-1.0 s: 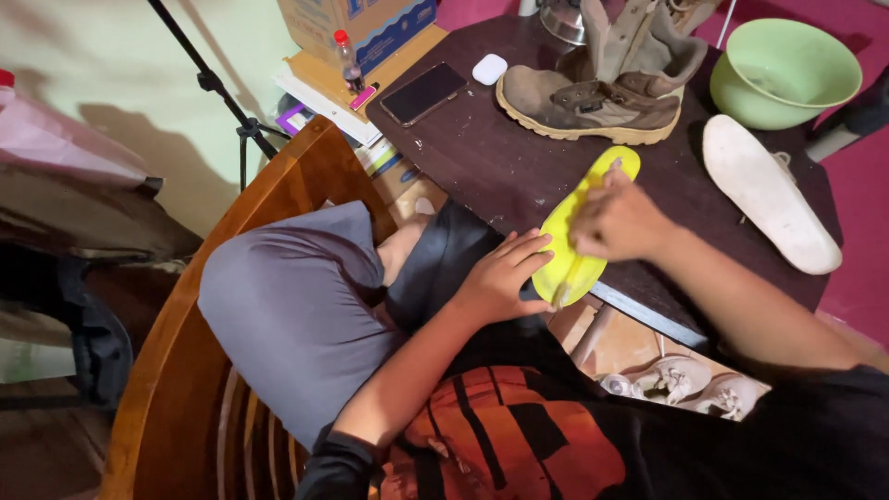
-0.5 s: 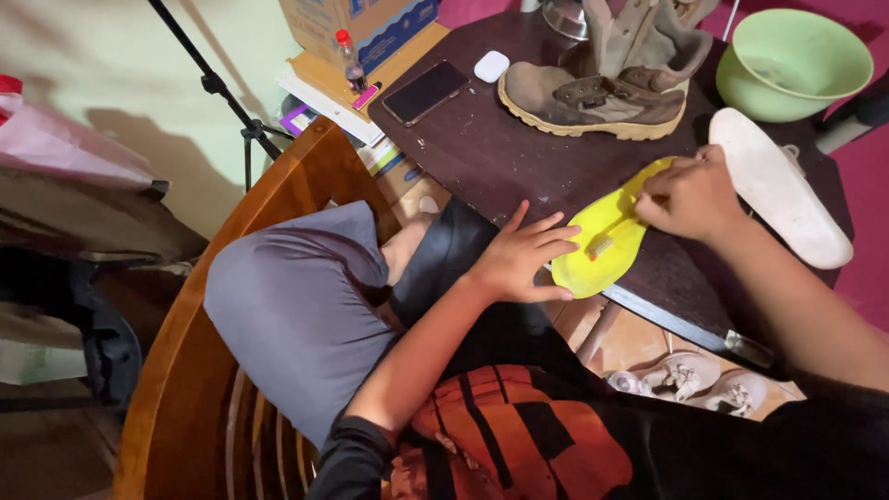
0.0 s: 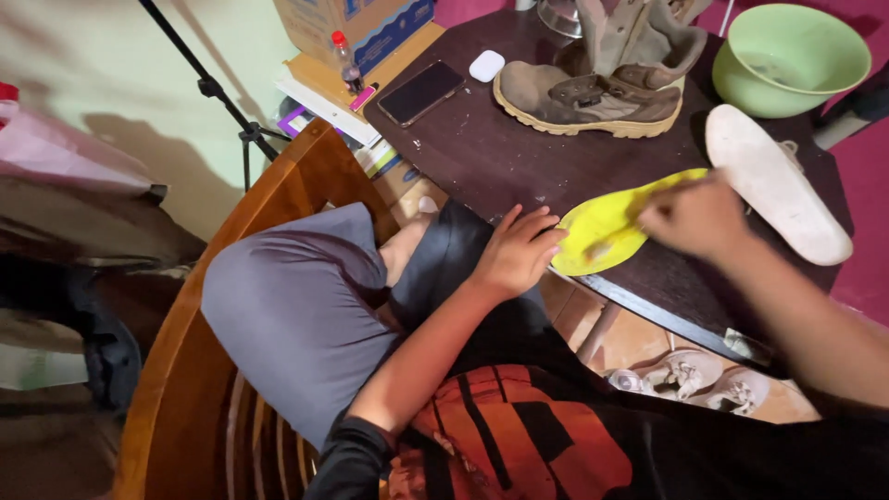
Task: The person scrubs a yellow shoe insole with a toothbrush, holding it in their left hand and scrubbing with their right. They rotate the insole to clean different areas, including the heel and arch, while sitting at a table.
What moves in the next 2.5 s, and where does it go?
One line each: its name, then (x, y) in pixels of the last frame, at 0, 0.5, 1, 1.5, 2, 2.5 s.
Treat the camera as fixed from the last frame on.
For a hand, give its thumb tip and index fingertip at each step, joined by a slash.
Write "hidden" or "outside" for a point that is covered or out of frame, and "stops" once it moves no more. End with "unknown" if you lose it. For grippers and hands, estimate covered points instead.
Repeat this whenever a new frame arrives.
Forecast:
toothbrush: (625, 232) (597, 245) (578, 242) (595, 216) (633, 205) (603, 227)
left hand: (555, 248)/(564, 233) (562, 276)/(561, 232) (561, 283)/(557, 233) stops
right hand: (639, 207)/(642, 210) (618, 205)/(631, 216) (586, 209)/(597, 212) (611, 188)/(621, 210) (650, 186)/(658, 198) (627, 195)/(625, 205)

